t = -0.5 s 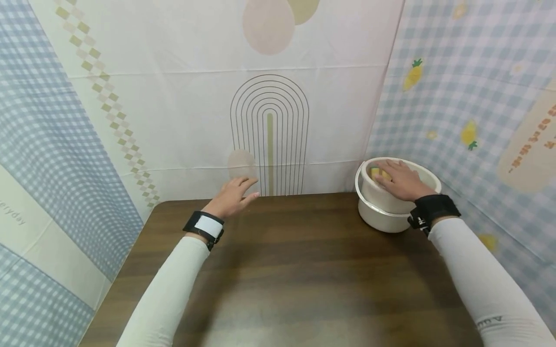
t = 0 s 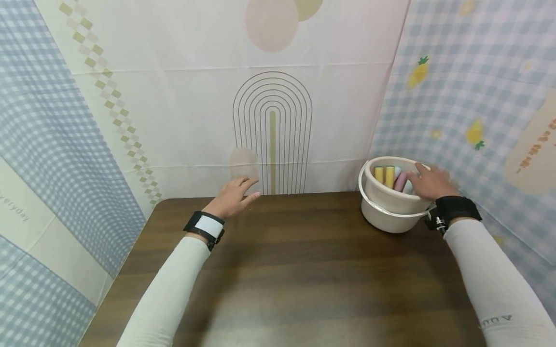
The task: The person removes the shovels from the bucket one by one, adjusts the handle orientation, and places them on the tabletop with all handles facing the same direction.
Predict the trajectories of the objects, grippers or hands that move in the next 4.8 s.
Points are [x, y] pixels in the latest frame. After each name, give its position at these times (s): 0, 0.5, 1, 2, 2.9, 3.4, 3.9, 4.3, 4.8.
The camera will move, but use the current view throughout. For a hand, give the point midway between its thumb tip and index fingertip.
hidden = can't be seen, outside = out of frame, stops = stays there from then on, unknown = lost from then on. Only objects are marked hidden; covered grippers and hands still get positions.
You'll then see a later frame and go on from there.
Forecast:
cream plastic bucket: [396, 197] [396, 195] [393, 195] [385, 194] [364, 193] [352, 193] [339, 193] [329, 192] [318, 193]
light blue toy shovel: [408, 187] [408, 187] [408, 187] [400, 181] [378, 180] [366, 179] [353, 178] [343, 178] [329, 178]
green shovel with yellow handle: [390, 177] [390, 177] [390, 177] [379, 176] [358, 176] [345, 176] [332, 175] [323, 176] [310, 176]
green shovel with yellow handle: [380, 175] [380, 175] [380, 175] [368, 173] [347, 174] [335, 175] [323, 175] [313, 176] [300, 176]
right hand: [414, 166] [424, 173] [434, 184] [419, 182] [396, 177] [382, 177] [370, 178] [358, 175] [346, 174]

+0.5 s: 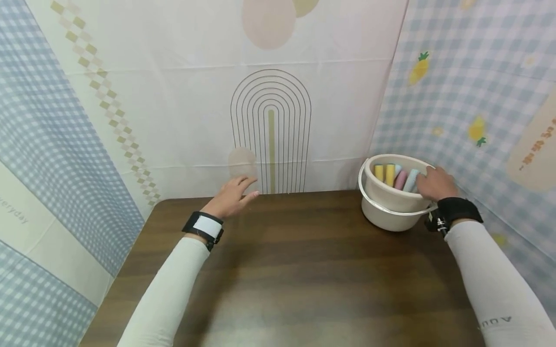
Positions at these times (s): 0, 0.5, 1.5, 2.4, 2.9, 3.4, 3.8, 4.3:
cream plastic bucket: [396, 194] [393, 194] [385, 193] [364, 193] [352, 192] [339, 192] [328, 192] [317, 193]
light blue toy shovel: [411, 181] [411, 181] [400, 179] [378, 179] [366, 178] [353, 177] [343, 177] [329, 177]
green shovel with yellow handle: [390, 175] [390, 175] [379, 174] [358, 175] [345, 175] [332, 174] [322, 175] [309, 176]
green shovel with yellow handle: [380, 173] [380, 173] [368, 172] [347, 172] [334, 173] [322, 174] [312, 175] [299, 176]
right hand: [425, 171] [435, 182] [420, 180] [397, 175] [382, 176] [370, 177] [358, 174] [346, 173]

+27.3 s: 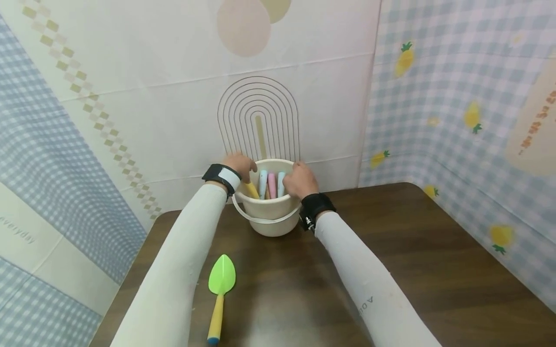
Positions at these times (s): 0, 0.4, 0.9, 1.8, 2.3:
green shovel with yellow handle: [252, 191] [253, 190] [251, 190] [252, 183] [259, 175]
left hand: [254, 176] [252, 181] [250, 183] [251, 168] [252, 154]

